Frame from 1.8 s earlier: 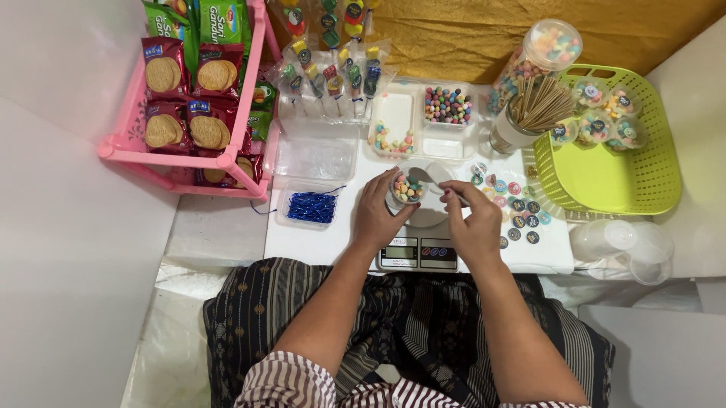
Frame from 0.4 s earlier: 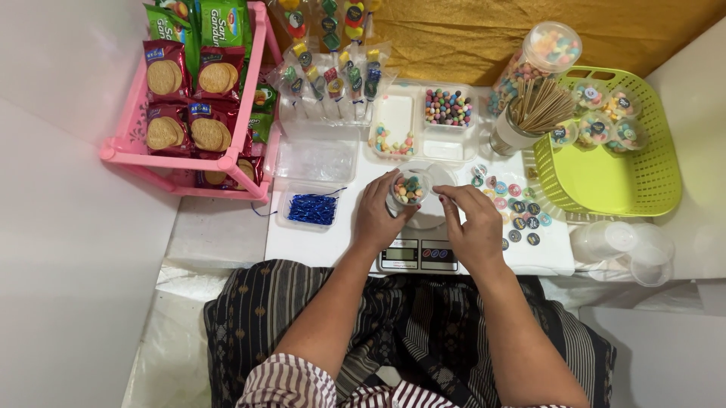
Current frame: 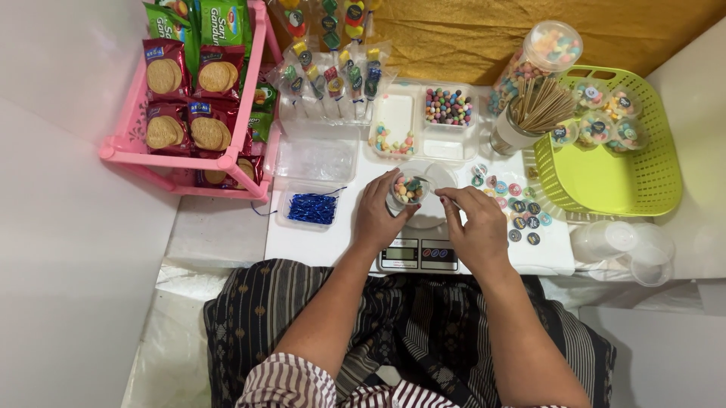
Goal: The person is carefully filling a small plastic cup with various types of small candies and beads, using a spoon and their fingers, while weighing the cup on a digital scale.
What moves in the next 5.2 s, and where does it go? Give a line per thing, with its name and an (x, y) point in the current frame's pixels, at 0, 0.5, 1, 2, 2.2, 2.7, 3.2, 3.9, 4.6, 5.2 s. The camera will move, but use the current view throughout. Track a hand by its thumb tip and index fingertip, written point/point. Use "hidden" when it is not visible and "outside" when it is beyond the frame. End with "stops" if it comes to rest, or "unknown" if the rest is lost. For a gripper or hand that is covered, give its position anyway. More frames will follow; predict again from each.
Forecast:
small grey spoon: (433, 189) (438, 191) (433, 190) (432, 193) (430, 194) (431, 193) (433, 192) (445, 164) (409, 125) (412, 134)
right hand: (445, 197)/(437, 194) (450, 195)/(441, 193) (443, 195)/(433, 193) (444, 197)/(435, 196) (440, 198)/(433, 196) (440, 196)/(432, 195) (445, 194)/(437, 193) (459, 171)/(447, 163) (425, 117)/(415, 117) (432, 125)/(422, 126)

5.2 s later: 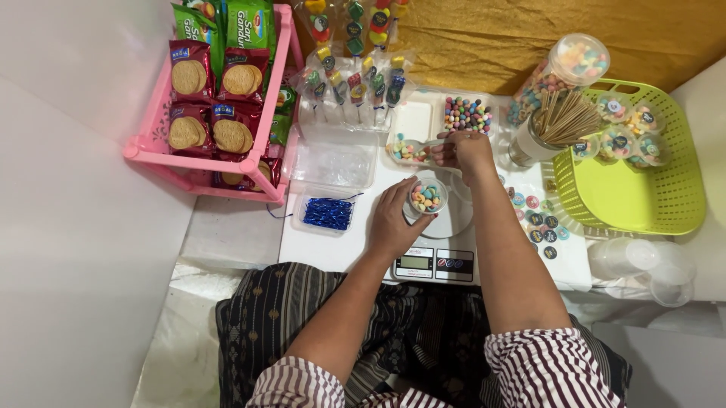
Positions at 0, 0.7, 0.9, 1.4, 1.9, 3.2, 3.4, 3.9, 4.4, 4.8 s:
small grey spoon: (431, 143) (429, 145) (434, 140) (455, 166) (460, 196) (457, 207) (454, 208) (450, 216) (458, 216) (457, 212)
right hand: (452, 135)/(441, 135) (450, 136)/(440, 136) (460, 134)/(451, 133) (488, 161)/(481, 155) (483, 201)/(472, 195) (473, 209)/(463, 207) (467, 210)/(459, 210) (461, 217)/(451, 219) (475, 221)/(466, 222) (474, 217)/(465, 217)

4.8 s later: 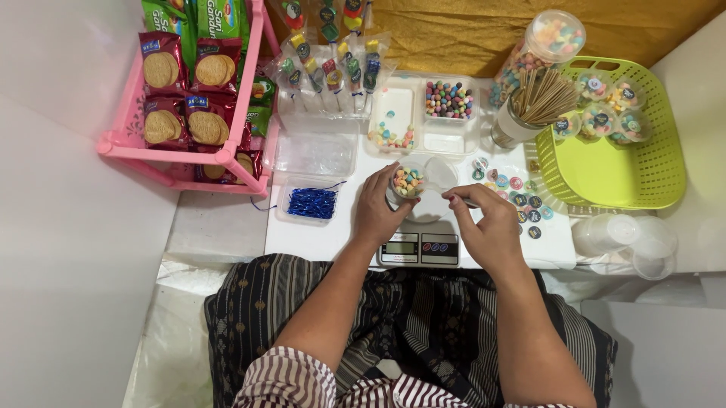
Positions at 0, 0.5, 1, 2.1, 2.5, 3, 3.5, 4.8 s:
small grey spoon: (438, 194) (438, 187) (430, 190) (438, 188) (437, 189) (439, 189) (434, 195) (442, 147)
right hand: (456, 197)/(446, 198) (456, 189)/(445, 190) (442, 193)/(431, 190) (452, 189)/(441, 189) (454, 190)/(440, 190) (456, 189)/(443, 191) (448, 194)/(436, 196) (461, 149)/(448, 145)

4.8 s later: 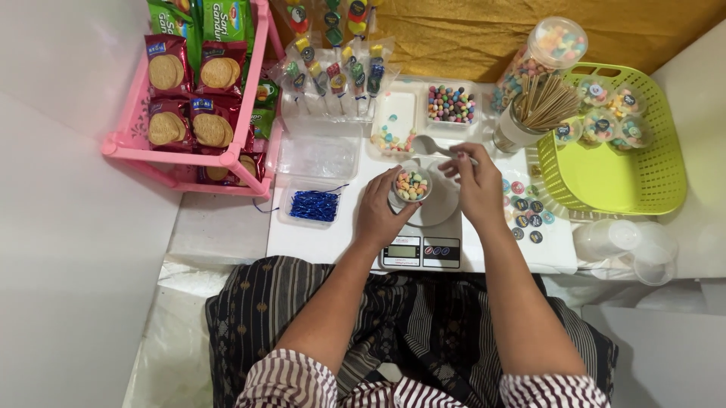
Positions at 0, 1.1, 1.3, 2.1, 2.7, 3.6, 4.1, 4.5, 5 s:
small grey spoon: (445, 152) (415, 134) (417, 132) (435, 192) (441, 189) (439, 194) (440, 161) (411, 143) (421, 134)
right hand: (464, 154)/(451, 150) (438, 128)/(423, 127) (445, 125)/(431, 123) (454, 198)/(439, 195) (466, 195)/(448, 195) (459, 199)/(446, 200) (456, 163)/(442, 159) (421, 137)/(411, 140) (448, 130)/(433, 129)

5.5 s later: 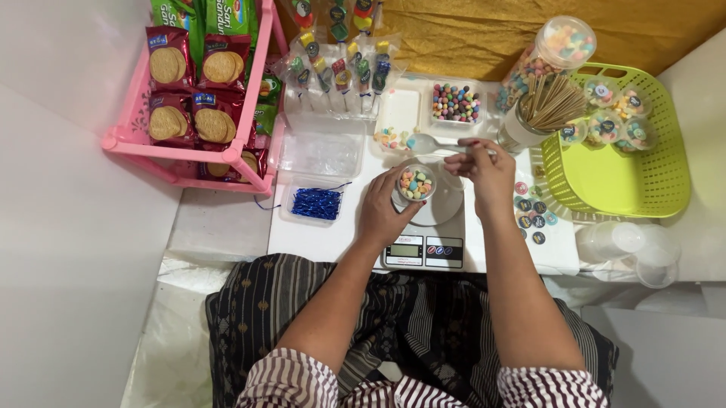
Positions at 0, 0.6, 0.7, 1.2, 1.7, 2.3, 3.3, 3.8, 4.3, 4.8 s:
small grey spoon: (447, 146) (444, 190) (446, 187) (447, 187) (445, 188) (448, 190) (436, 196) (432, 194) (428, 130) (424, 129)
right hand: (477, 146)/(462, 142) (462, 196)/(447, 192) (466, 195)/(451, 190) (464, 196)/(449, 191) (462, 196)/(450, 193) (465, 196)/(452, 192) (453, 200)/(441, 199) (450, 202)/(436, 199) (440, 129)/(427, 127) (451, 128)/(438, 123)

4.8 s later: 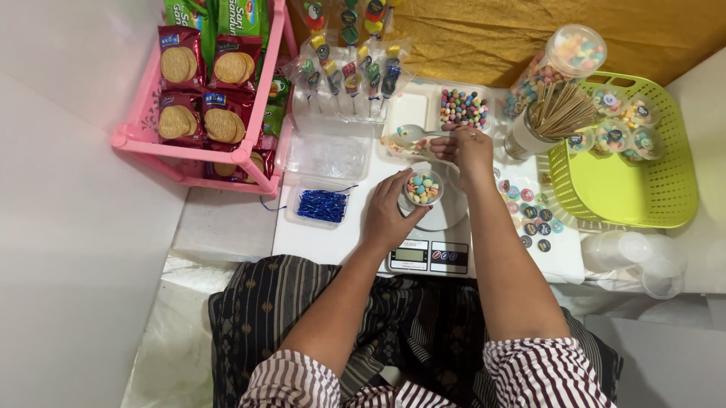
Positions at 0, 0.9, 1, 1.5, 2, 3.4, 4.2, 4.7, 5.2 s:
small grey spoon: (431, 134) (452, 195) (453, 195) (443, 201) (445, 200) (458, 188) (415, 140) stops
right hand: (459, 133)/(446, 127) (474, 199)/(456, 197) (477, 199)/(459, 197) (461, 204)/(445, 201) (462, 204)/(447, 203) (482, 194)/(464, 189) (485, 164)/(479, 154) (497, 200)/(499, 180) (441, 214)/(434, 201)

